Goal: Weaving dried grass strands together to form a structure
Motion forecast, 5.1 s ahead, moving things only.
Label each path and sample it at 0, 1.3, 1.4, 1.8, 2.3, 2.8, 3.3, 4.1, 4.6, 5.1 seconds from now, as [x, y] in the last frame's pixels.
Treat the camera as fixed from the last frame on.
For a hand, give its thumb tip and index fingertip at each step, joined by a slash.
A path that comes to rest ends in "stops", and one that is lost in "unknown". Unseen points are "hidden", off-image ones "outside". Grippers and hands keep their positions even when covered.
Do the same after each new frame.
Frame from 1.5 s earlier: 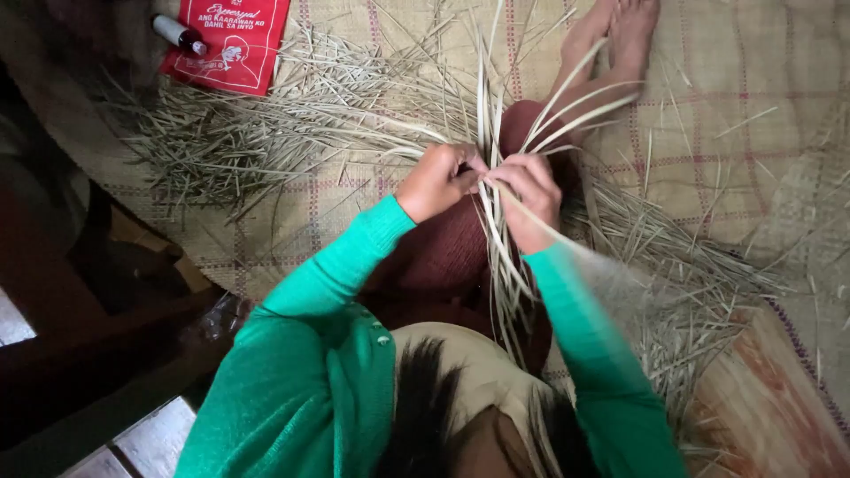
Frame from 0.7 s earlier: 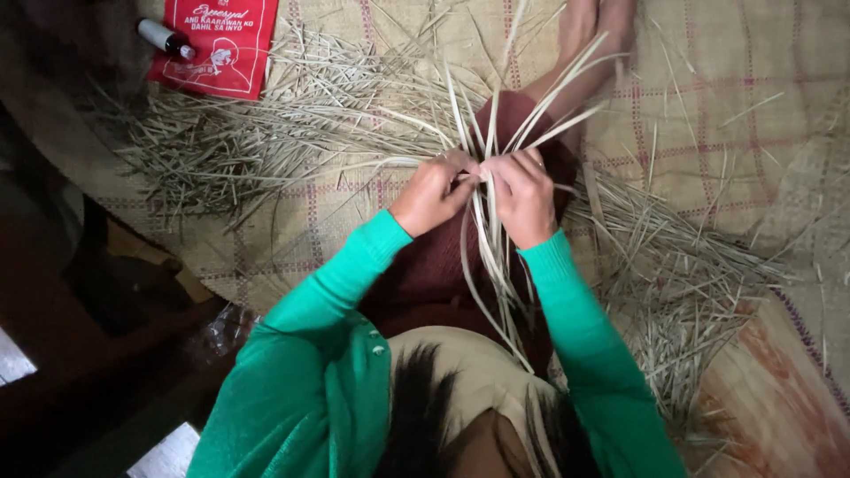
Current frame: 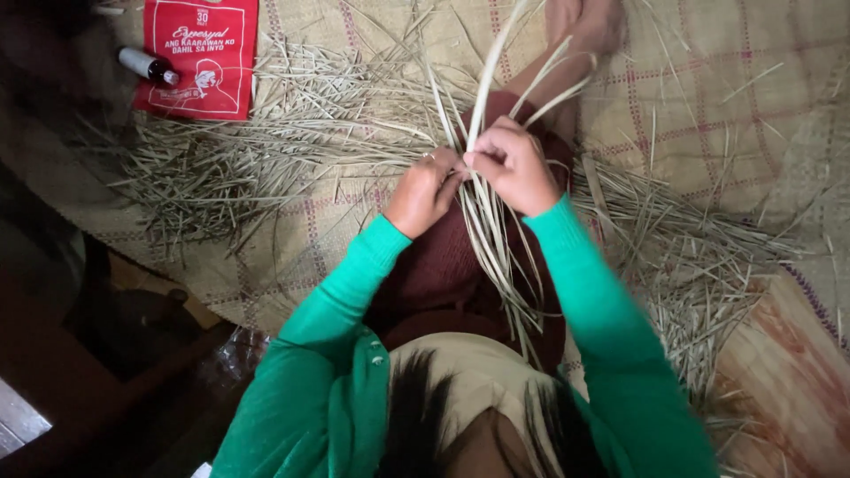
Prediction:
left hand: [464, 177]/[460, 171] [481, 180]/[481, 173] [481, 180]/[479, 179] [487, 175]/[482, 177] [480, 180]/[482, 176] [480, 179]/[481, 174] [474, 164]/[468, 173] [492, 181]/[486, 177] [487, 171]/[478, 177] [480, 169]/[471, 167]
right hand: [471, 161]/[475, 157] [490, 178]/[488, 179] [491, 176]/[489, 179] [487, 153]/[496, 166] [483, 160]/[496, 161] [475, 160]/[482, 155] [485, 192]/[480, 195] [500, 174]/[496, 191] [504, 136]/[505, 150] [483, 171]/[486, 171]

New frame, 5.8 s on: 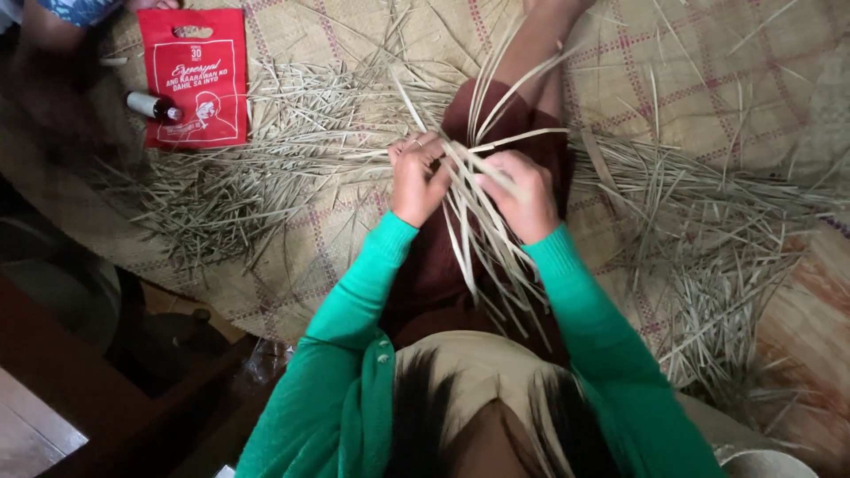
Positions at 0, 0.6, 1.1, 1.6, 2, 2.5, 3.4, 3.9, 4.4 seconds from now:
partly woven bundle of dried grass strands: [464, 170] [470, 165] [466, 157] [467, 161] [461, 168] [449, 169] [441, 180] stops
left hand: [458, 156]/[454, 163] [474, 153]/[464, 159] [467, 143]/[461, 155] [473, 149]/[466, 149] [469, 162]/[461, 159] [464, 144]/[442, 154] [430, 168]/[435, 167] [438, 185]/[431, 169] [433, 169]/[430, 168]
right hand: [479, 179]/[484, 168] [491, 131]/[478, 127] [481, 148]/[486, 146] [473, 165]/[475, 163] [478, 161]/[475, 152] [454, 163]/[481, 152] [452, 176]/[445, 166] [446, 174]/[448, 165] [447, 171]/[447, 165]

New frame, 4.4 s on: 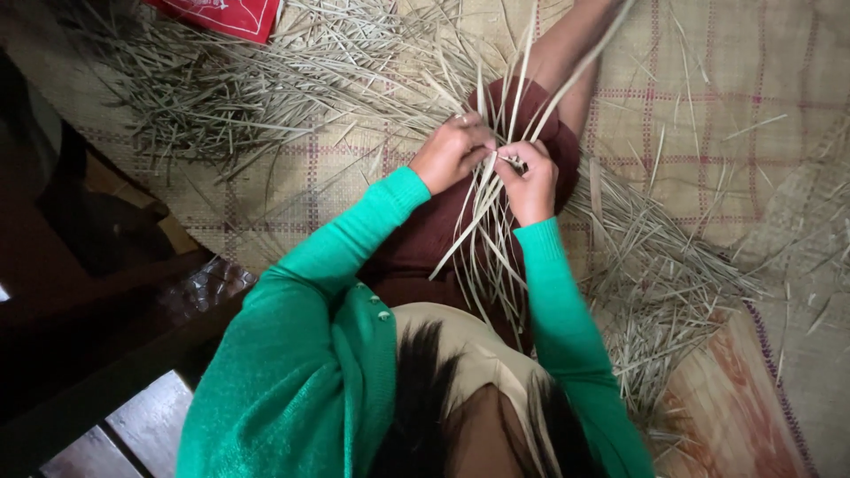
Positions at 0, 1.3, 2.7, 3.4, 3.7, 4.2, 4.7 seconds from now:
partly woven bundle of dried grass strands: [493, 167] [501, 163] [517, 177] [515, 166] [515, 160] [513, 165] [540, 155]
left hand: [489, 154]/[487, 152] [495, 146]/[490, 142] [503, 175]/[515, 131] [519, 154]/[534, 145] [532, 154]/[531, 134] [529, 147]/[522, 142] [543, 136]/[549, 130]
right hand: [495, 162]/[499, 156] [501, 152]/[508, 157] [513, 189]/[551, 159] [495, 191]/[544, 153] [490, 193]/[539, 155] [486, 197]/[537, 156] [516, 198]/[523, 185]

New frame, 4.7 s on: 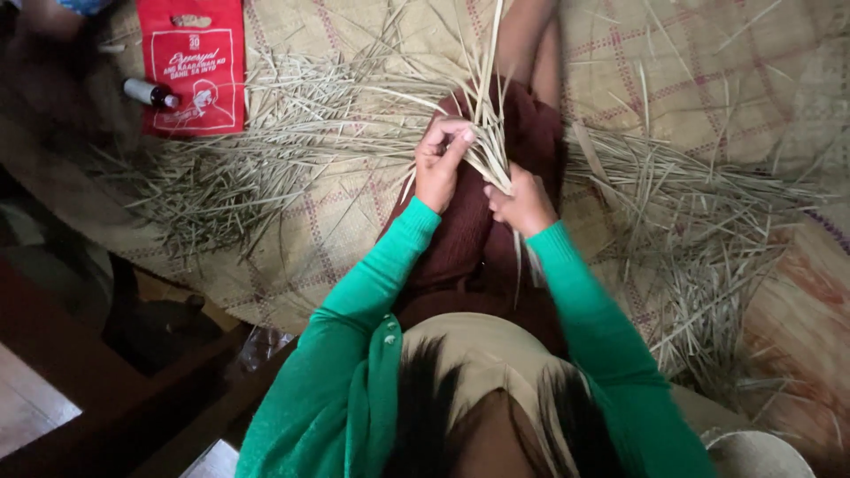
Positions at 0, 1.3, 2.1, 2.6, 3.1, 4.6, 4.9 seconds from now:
partly woven bundle of dried grass strands: [485, 149] [502, 214] [485, 215] [541, 205] [527, 208] stops
single dried grass strand: hidden hidden hidden [646, 213] [603, 230] [546, 99] [652, 114]
single dried grass strand: hidden hidden hidden hidden hidden [718, 146] [545, 85]
left hand: [472, 135]/[476, 126] [535, 219]/[547, 215] [512, 227]/[537, 218] [621, 271]/[655, 251] [582, 228]/[581, 222] [519, 121]/[527, 119] [597, 153]/[609, 142]
right hand: [485, 193]/[488, 178] [594, 347]/[593, 311] [624, 268]/[623, 269] [663, 242]/[658, 231] [638, 234]/[625, 237] [708, 191]/[706, 186] [615, 166]/[607, 162]

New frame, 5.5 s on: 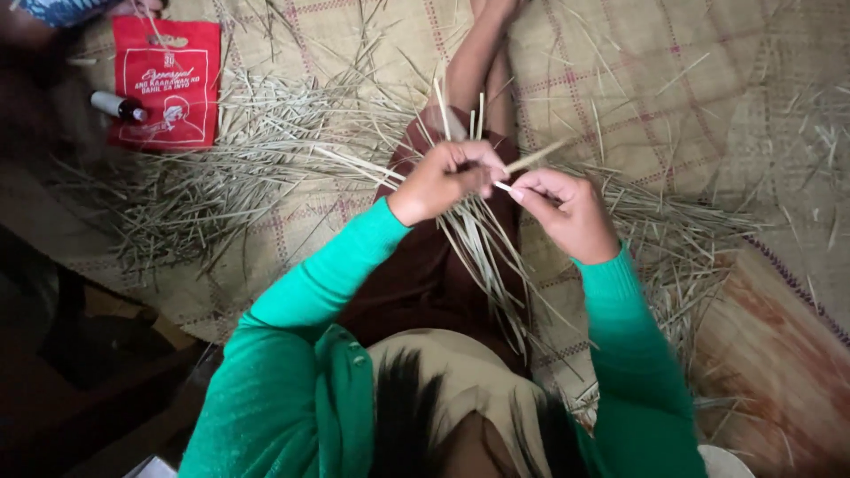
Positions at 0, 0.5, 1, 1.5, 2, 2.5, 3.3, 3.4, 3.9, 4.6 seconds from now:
single dried grass strand: [534, 157] [477, 133] [545, 229] [545, 222] [552, 226] [558, 183] [524, 140] [538, 151] [609, 208] [549, 304]
single dried grass strand: [502, 187] [678, 178] hidden hidden hidden hidden hidden hidden hidden hidden
single dried grass strand: hidden hidden hidden hidden hidden [617, 219] [684, 232] [693, 234] [672, 220] [629, 192]
left hand: [493, 175]/[500, 180] [450, 158]/[456, 150] [507, 242]/[513, 237] [509, 232]/[509, 234] [513, 233]/[511, 234] [520, 184]/[532, 172] [621, 165]/[623, 161] [631, 167]/[640, 161] [572, 197]/[603, 182] [608, 191]/[623, 200]
right hand: [520, 197]/[514, 195] [671, 232]/[672, 218] [598, 278]/[595, 277] [610, 288]/[609, 284] [581, 287]/[584, 288] [622, 276]/[618, 276] [714, 274]/[718, 276] [666, 276]/[670, 273] [579, 258]/[581, 256] [645, 175]/[648, 176]

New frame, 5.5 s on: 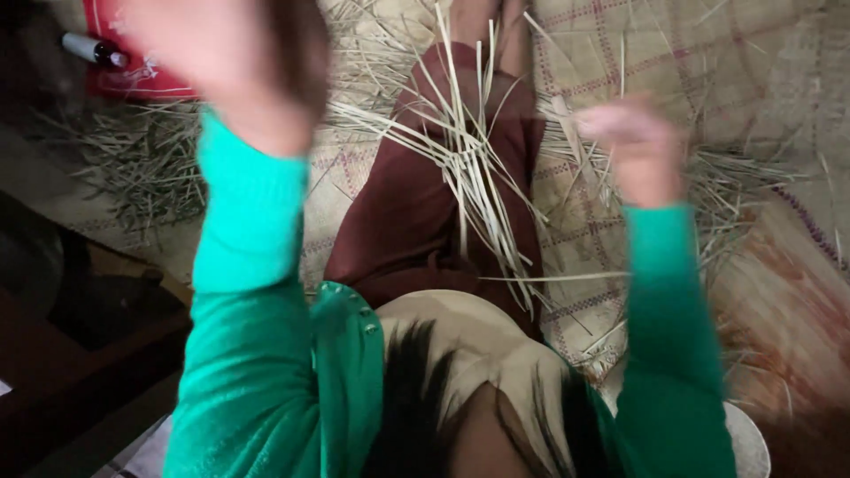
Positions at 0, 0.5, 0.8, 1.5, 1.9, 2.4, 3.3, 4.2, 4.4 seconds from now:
single dried grass strand: [534, 150] [481, 147] [512, 137] [503, 140] [482, 127] [465, 121] [503, 122] [506, 144] [509, 122]
left hand: outside [474, 150]/[474, 150] [461, 154]/[463, 151] [489, 143]/[490, 146] [414, 122]/[414, 126] [429, 132]/[439, 136] [505, 166]/[498, 169] [487, 135]/[496, 140] [458, 119]/[459, 122]
right hand: [611, 114]/[598, 116] [490, 153]/[485, 150] [567, 125]/[563, 121] [518, 140]/[512, 136] [546, 139]/[540, 146] [489, 138]/[487, 117] [504, 113]/[505, 113] [514, 147]/[518, 179] [562, 128]/[555, 146]

